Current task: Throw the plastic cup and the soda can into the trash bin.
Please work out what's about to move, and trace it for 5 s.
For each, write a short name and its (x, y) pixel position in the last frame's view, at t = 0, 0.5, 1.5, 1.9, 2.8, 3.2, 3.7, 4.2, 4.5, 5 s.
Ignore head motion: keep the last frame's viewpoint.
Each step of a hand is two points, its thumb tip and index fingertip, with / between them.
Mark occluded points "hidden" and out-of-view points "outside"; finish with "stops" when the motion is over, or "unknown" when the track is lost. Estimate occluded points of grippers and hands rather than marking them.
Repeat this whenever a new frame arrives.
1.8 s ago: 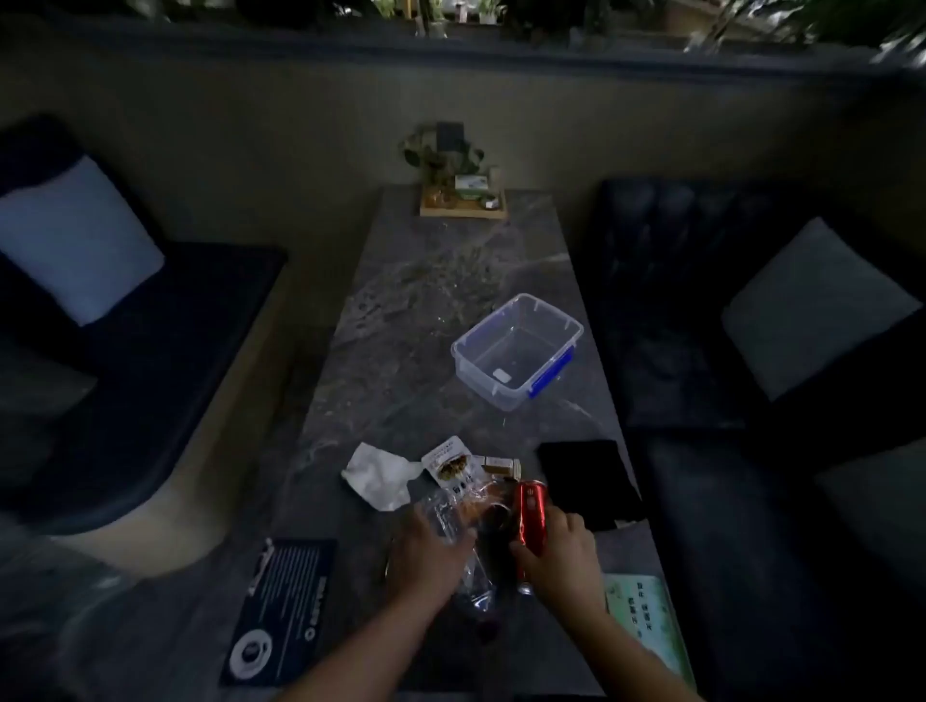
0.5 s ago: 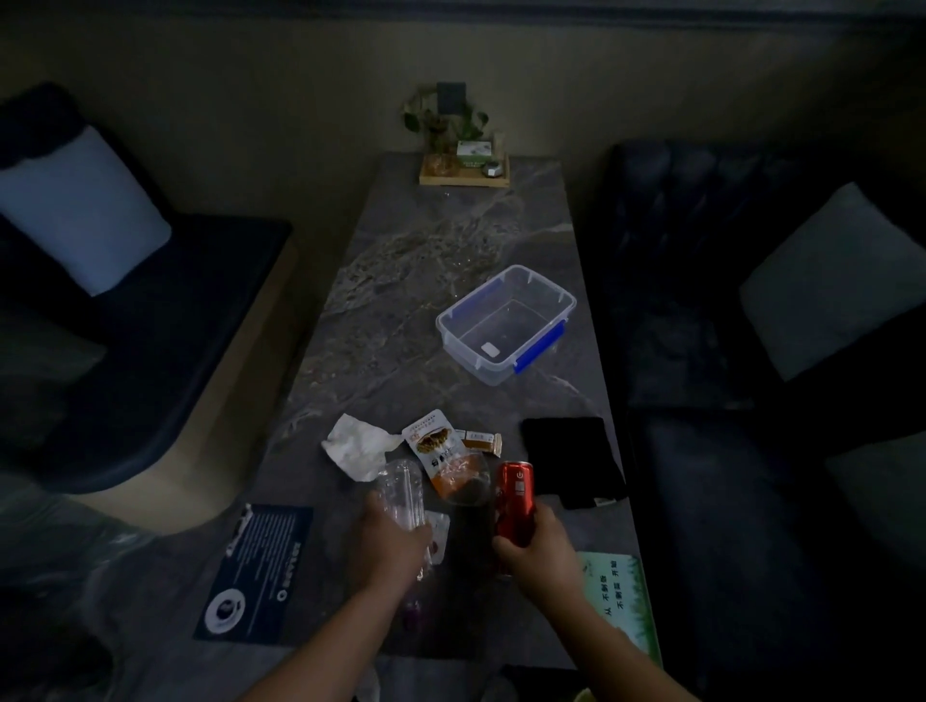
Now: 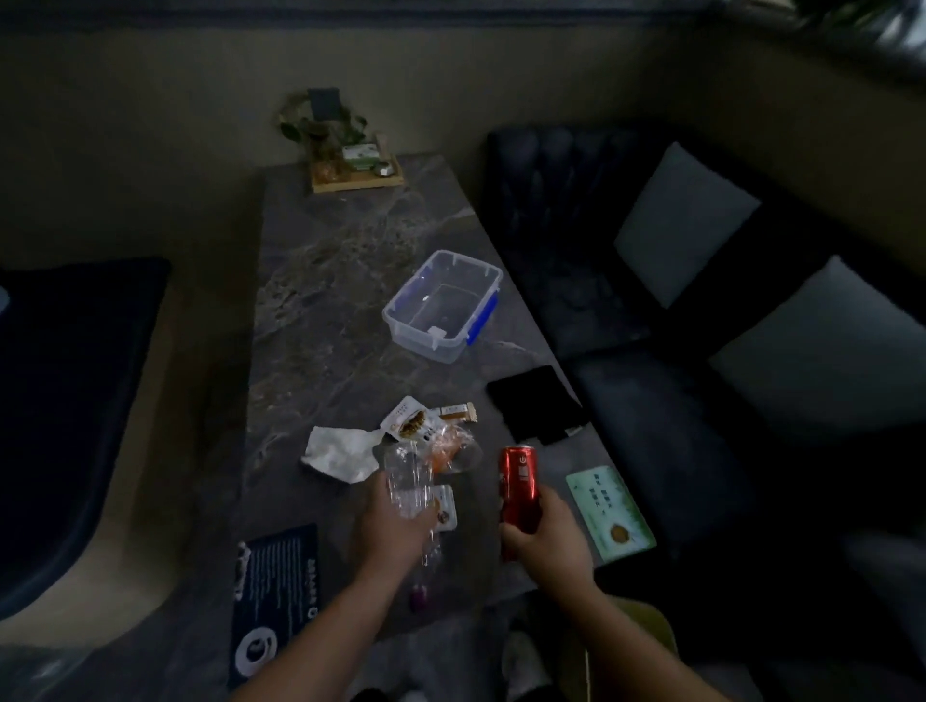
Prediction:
clear plastic bottle with purple cap: (414, 521) (517, 572) (622, 684) (616, 669) hidden hidden hidden hidden hidden hidden
red soda can: (518, 498) (620, 594) outside outside hidden hidden hidden hidden hidden hidden
left hand: (433, 509)/(400, 471) (533, 574)/(503, 509) (640, 683)/(616, 651) (634, 669)/(614, 648) (625, 678)/(619, 655) (620, 694)/(621, 668) (635, 691)/(635, 659) outside/(638, 677) outside/(619, 679) (541, 674)/(526, 622)
right hand: (494, 526)/(520, 492) (592, 620)/(632, 579) outside outside outside/(638, 700) outside/(638, 695) outside/(654, 684) outside/(685, 697) outside/(680, 696) (586, 657)/(588, 625)

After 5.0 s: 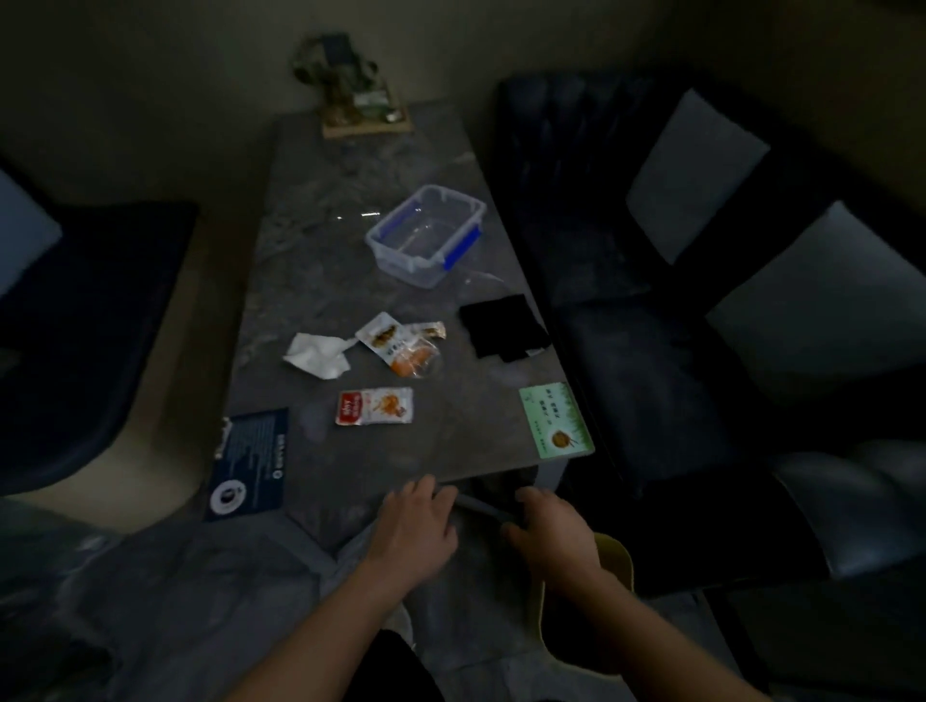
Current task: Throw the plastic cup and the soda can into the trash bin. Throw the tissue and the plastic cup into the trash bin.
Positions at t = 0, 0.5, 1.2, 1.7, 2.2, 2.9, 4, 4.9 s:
crumpled white tissue: (318, 355) (318, 355) (323, 352) (331, 346) (432, 390) (601, 583) (572, 552) (560, 559)
small clear plastic cup: (418, 358) (418, 358) (411, 350) (412, 350) (486, 433) (626, 624) hidden hidden
left hand: (454, 524)/(452, 489) (358, 430)/(357, 401) (338, 363)/(329, 348) (318, 340)/(319, 343) (414, 382)/(416, 379) (598, 568)/(592, 572) (571, 591)/(572, 582) (529, 591)/(520, 565)
right hand: (500, 520)/(510, 500) (408, 421)/(420, 403) (395, 359)/(404, 324) (395, 352)/(414, 324) (464, 434)/(493, 401) (610, 616)/(631, 594) (574, 616)/(596, 594) (566, 610)/(579, 590)

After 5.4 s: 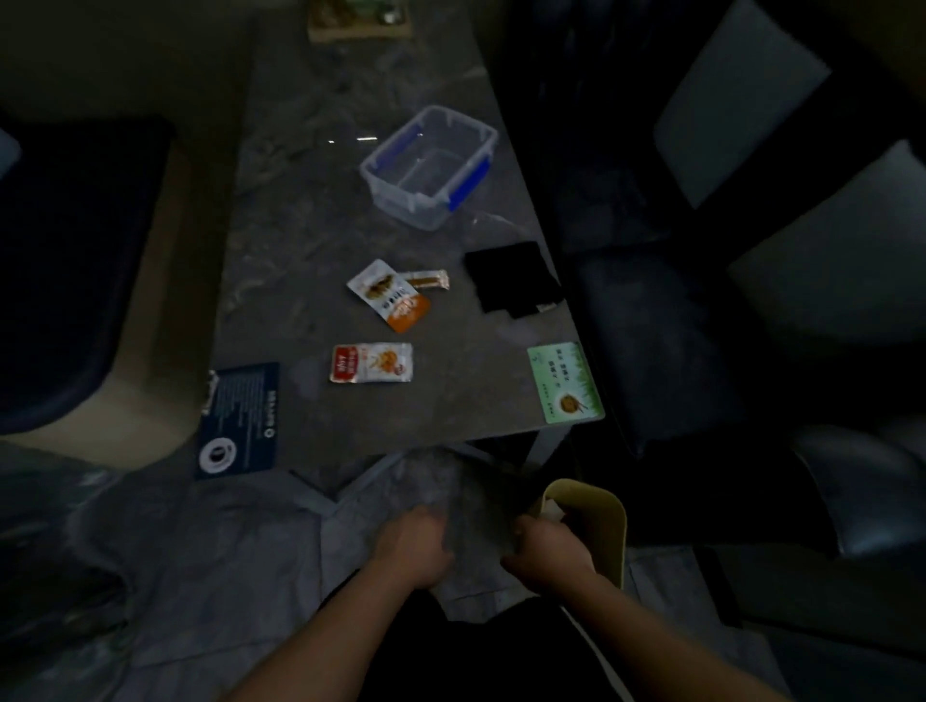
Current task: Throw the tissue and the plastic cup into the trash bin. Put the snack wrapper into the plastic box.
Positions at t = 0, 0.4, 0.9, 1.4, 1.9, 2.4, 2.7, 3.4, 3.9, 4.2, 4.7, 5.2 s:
red and white snack packet: (372, 362) (372, 362) (372, 362) (390, 367) (369, 355) (347, 301) (364, 236) (412, 182) (406, 190) stops
orange and white snack packet: (388, 295) (388, 295) (388, 295) (386, 296) (387, 303) (406, 257) (424, 209) (443, 179) (451, 171) stops
brown snack bar wrapper: (422, 279) (422, 279) (422, 279) (422, 279) (422, 279) (422, 279) (422, 279) (422, 279) (422, 279) (401, 280) (426, 179) (419, 163)
left hand: (449, 544)/(439, 523) (381, 465)/(375, 452) (369, 368)/(361, 338) (376, 362)/(376, 336) (361, 344)/(358, 337) (335, 281)/(330, 279) (353, 213)/(347, 207) (392, 145)/(385, 145) (367, 291)/(365, 279) (386, 310)/(378, 290) (416, 291)/(396, 274) (417, 297)/(396, 282)
right hand: (501, 554)/(513, 538) (422, 460)/(435, 460) (396, 351)/(404, 342) (391, 304)/(397, 283) (389, 312)/(399, 273) (413, 249)/(417, 246) (431, 197)/(433, 194) (454, 152)/(456, 147) (416, 248)/(413, 240) (405, 281)/(401, 269) (426, 192)/(427, 190) (415, 162)/(423, 169)

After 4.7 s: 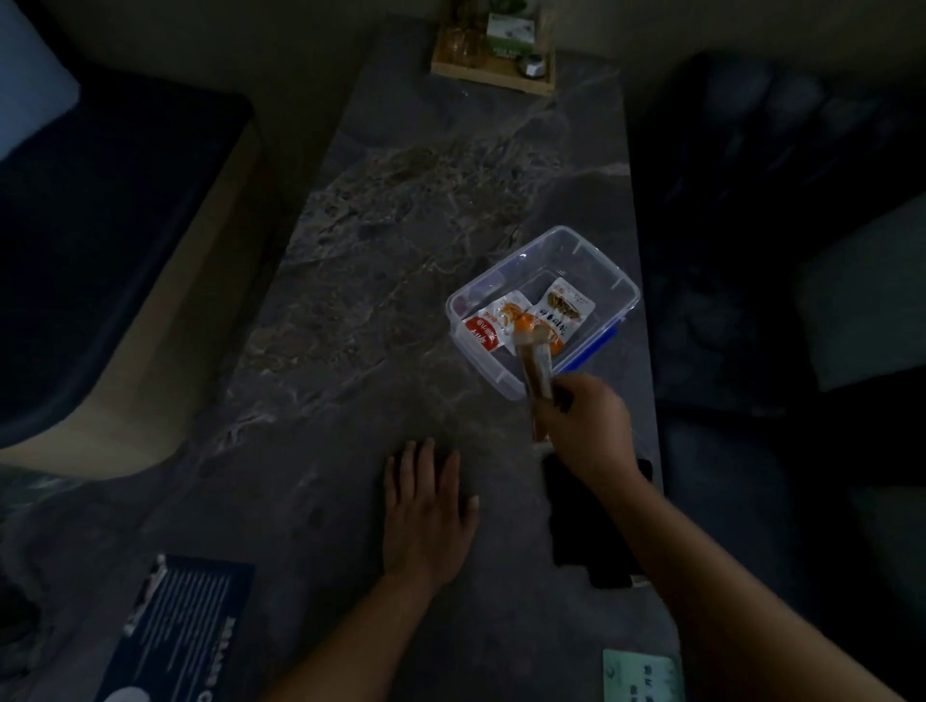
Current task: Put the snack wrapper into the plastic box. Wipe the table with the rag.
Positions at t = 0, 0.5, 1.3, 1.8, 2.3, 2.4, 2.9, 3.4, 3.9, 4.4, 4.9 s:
brown snack bar wrapper: (537, 378) (523, 305) (521, 313) stops
black rag: (590, 524) (590, 524) (600, 514) (644, 561) (549, 658) (552, 659) (518, 679) outside (430, 700) (515, 673) (456, 583)
left hand: (472, 499)/(450, 456) (470, 503)/(447, 461) (470, 502)/(447, 459) (475, 497)/(452, 450) (243, 631)/(227, 574) stops
right hand: (531, 396)/(535, 403) (519, 305)/(528, 315) (570, 506)/(601, 472) (635, 521)/(642, 495) (518, 654)/(568, 594) (522, 652)/(566, 592) (492, 657)/(522, 592) (355, 701)/(389, 624) (413, 697)/(426, 627) (501, 662)/(516, 598) (436, 568)/(452, 510)

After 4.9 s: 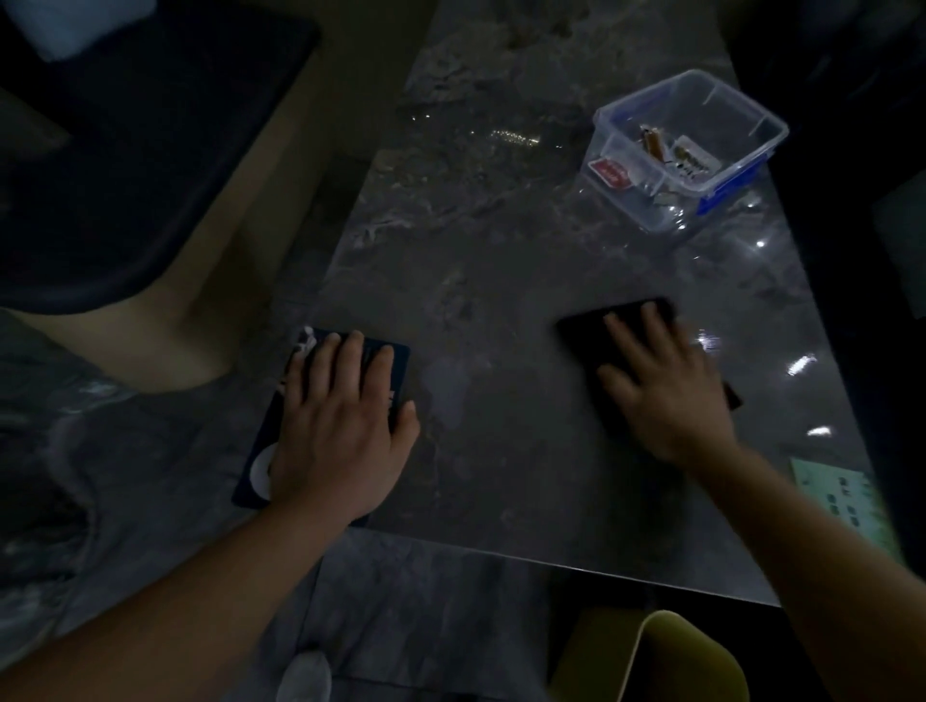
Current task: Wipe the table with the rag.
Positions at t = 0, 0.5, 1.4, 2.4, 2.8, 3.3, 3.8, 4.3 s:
black rag: (641, 362) (534, 408) (488, 396) (526, 230) (494, 176) (446, 227) (588, 311) (716, 297)
left hand: (404, 401)/(375, 353) (372, 397)/(379, 351) (371, 408)/(368, 362) (428, 326)/(412, 285) (432, 328)/(419, 291) (420, 326)/(412, 299) (425, 313)/(416, 297) (534, 292)/(526, 251)
right hand: (603, 364)/(611, 314) (483, 413)/(490, 350) (447, 440)/(437, 381) (486, 221)/(502, 187) (453, 169)/(461, 140) (419, 247)/(401, 213) (556, 333)/(554, 286) (664, 289)/(687, 255)

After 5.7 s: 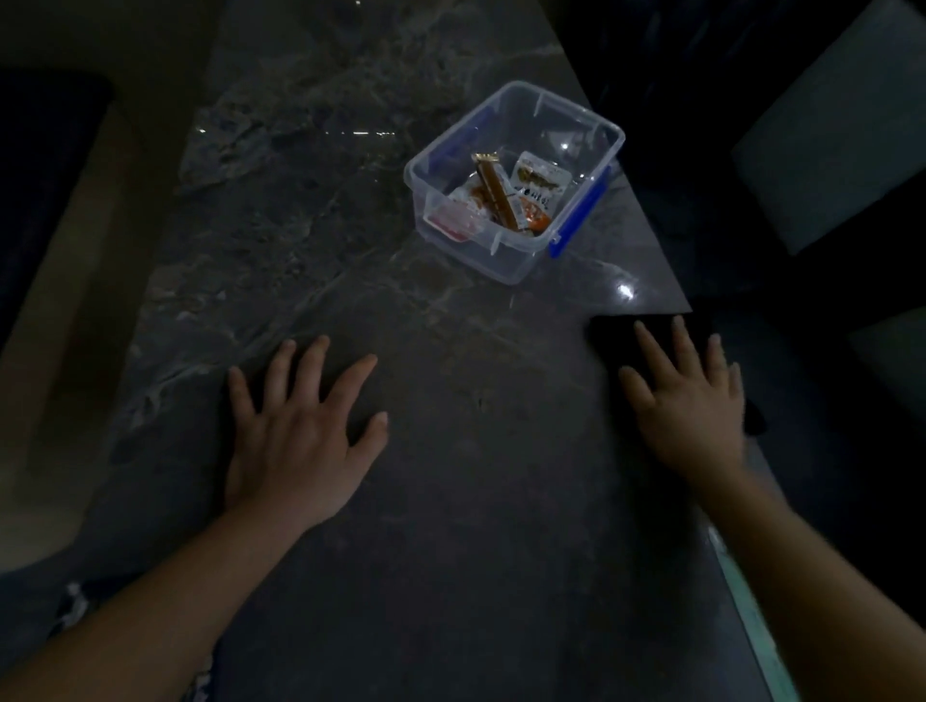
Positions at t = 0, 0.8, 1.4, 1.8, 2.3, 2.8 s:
black rag: (670, 376) (522, 639) (646, 516) (642, 358) (650, 342) (645, 339)
left hand: (381, 412)/(364, 358) (382, 417)/(366, 359) (468, 394)/(464, 343) (472, 400)/(464, 344) (467, 405)/(462, 345) (457, 390)/(442, 325)
right hand: (631, 368)/(649, 325) (465, 676)/(472, 581) (592, 527)/(612, 455) (598, 356)/(612, 310) (600, 337)/(621, 293) (595, 323)/(620, 291)

